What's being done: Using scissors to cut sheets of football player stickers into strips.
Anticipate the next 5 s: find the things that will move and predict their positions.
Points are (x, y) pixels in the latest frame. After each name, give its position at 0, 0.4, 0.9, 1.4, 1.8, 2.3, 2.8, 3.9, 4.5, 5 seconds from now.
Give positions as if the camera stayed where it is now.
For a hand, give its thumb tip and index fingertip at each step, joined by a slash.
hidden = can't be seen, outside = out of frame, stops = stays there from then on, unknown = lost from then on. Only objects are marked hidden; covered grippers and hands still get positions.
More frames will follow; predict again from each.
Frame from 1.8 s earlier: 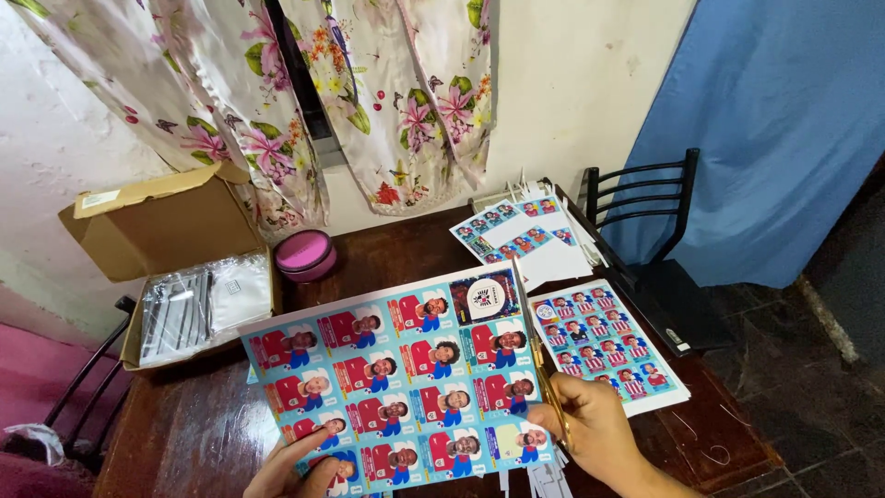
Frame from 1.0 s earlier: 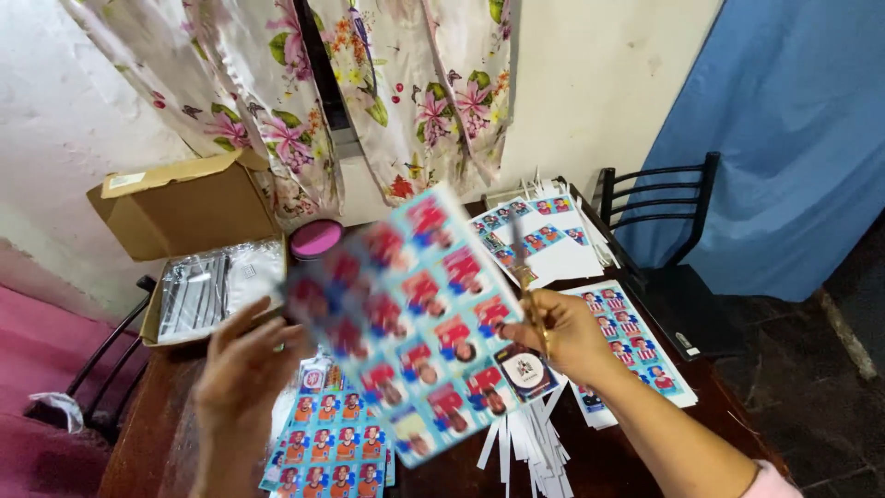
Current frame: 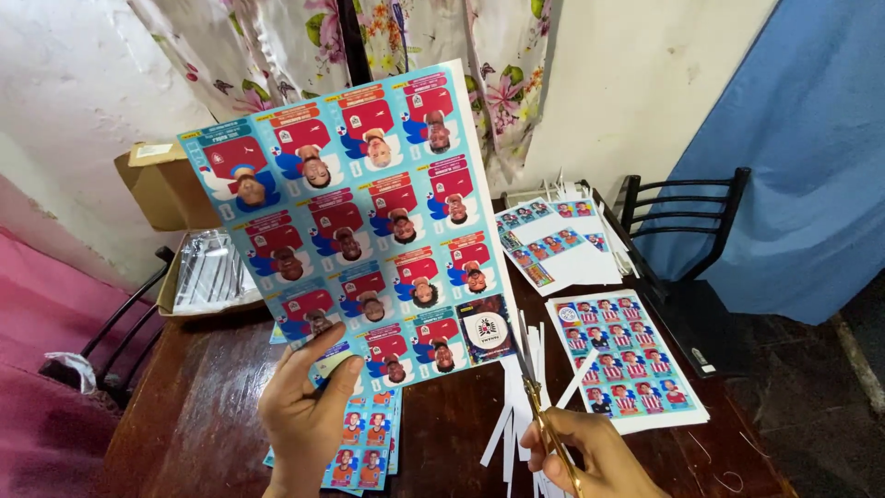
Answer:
sticker sheet of red-shirted players: (357, 235) (364, 236) (365, 235) (368, 236) (366, 237) (364, 237) (375, 252) (390, 286) (404, 302) (397, 341)
left hand: (356, 362)/(341, 330) (361, 366)/(347, 333) (363, 366)/(349, 333) (364, 366)/(351, 334) (363, 369)/(350, 337) (363, 368)/(349, 337) (361, 373)/(347, 341) (376, 401)/(362, 368) (348, 395)/(340, 347) (355, 394)/(341, 352)
right hand: (544, 456)/(535, 449) (552, 457)/(540, 451) (554, 457)/(541, 454) (555, 461)/(540, 454) (546, 466)/(547, 467) (534, 466)/(550, 471) (540, 470)/(557, 475) (528, 452)/(541, 452) (524, 452)/(550, 451) (549, 453)/(522, 442)

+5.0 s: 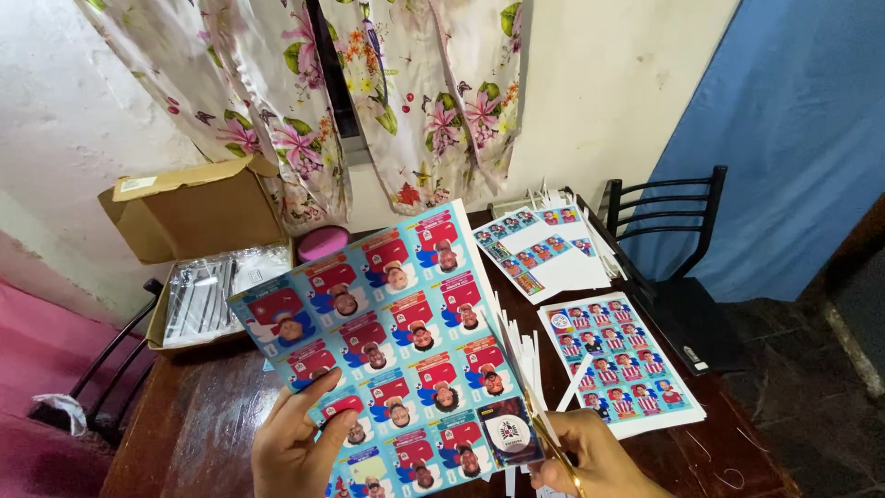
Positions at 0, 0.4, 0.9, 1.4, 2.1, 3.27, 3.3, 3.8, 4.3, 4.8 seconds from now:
sticker sheet of red-shirted players: (387, 362) (390, 375) (388, 377) (386, 377) (404, 392) (411, 403) (411, 403) (418, 411) stops
gold-handled scissors: (536, 418) (535, 412) (534, 420) (536, 422) (535, 410) (538, 404) (538, 404) (542, 399) stops
left hand: (348, 421)/(331, 378) (351, 432)/(340, 389) (347, 433)/(338, 389) (347, 433)/(337, 390) (355, 441)/(347, 399) (363, 449)/(354, 408) (363, 449)/(354, 409) (369, 455)/(358, 412) (371, 454)/(362, 411) (373, 453)/(365, 408)
right hand: (545, 465)/(520, 455) (540, 461)/(510, 432) (523, 462)/(524, 449) (518, 461)/(521, 451) (540, 461)/(511, 430) (514, 438)/(508, 415) (514, 439)/(509, 416) (517, 438)/(511, 412) (516, 431)/(515, 414) (513, 425)/(512, 411)

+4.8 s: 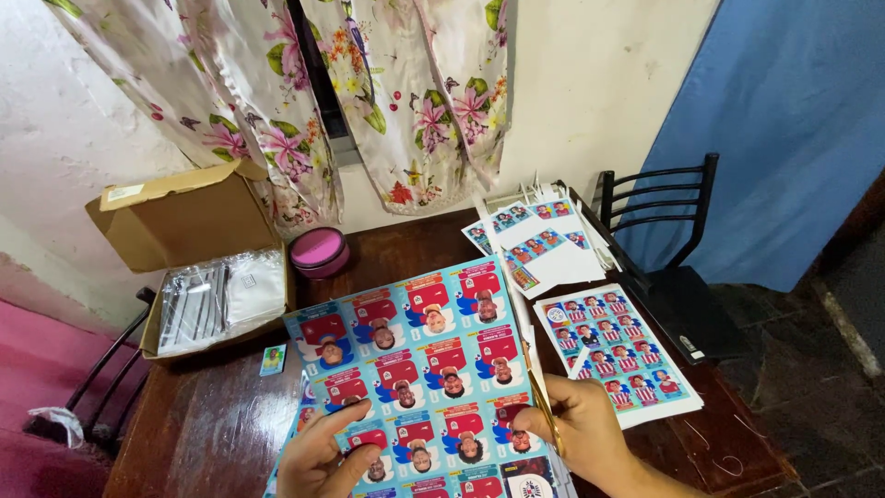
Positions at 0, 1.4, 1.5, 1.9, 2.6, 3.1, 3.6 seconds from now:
sticker sheet of red-shirted players: (423, 408) (336, 428) stops
gold-handled scissors: (536, 387) (553, 367) (535, 375) (556, 386) (544, 344) (625, 372) (722, 408)
bunch of white paper strips: (523, 361) (523, 361) (529, 364) (533, 369) (533, 383) stops
left hand: (373, 451)/(364, 407) (499, 445)/(484, 401) (519, 456)/(509, 410) (526, 423)/(514, 412) (493, 368)/(482, 363) (496, 398)/(491, 388) (611, 417)/(626, 380)
right hand: (512, 418)/(511, 404) (550, 390)/(548, 405) (534, 388)/(533, 403) (561, 413)/(567, 426) (549, 356)/(542, 378) (618, 388)/(619, 389) (708, 434)/(728, 443)

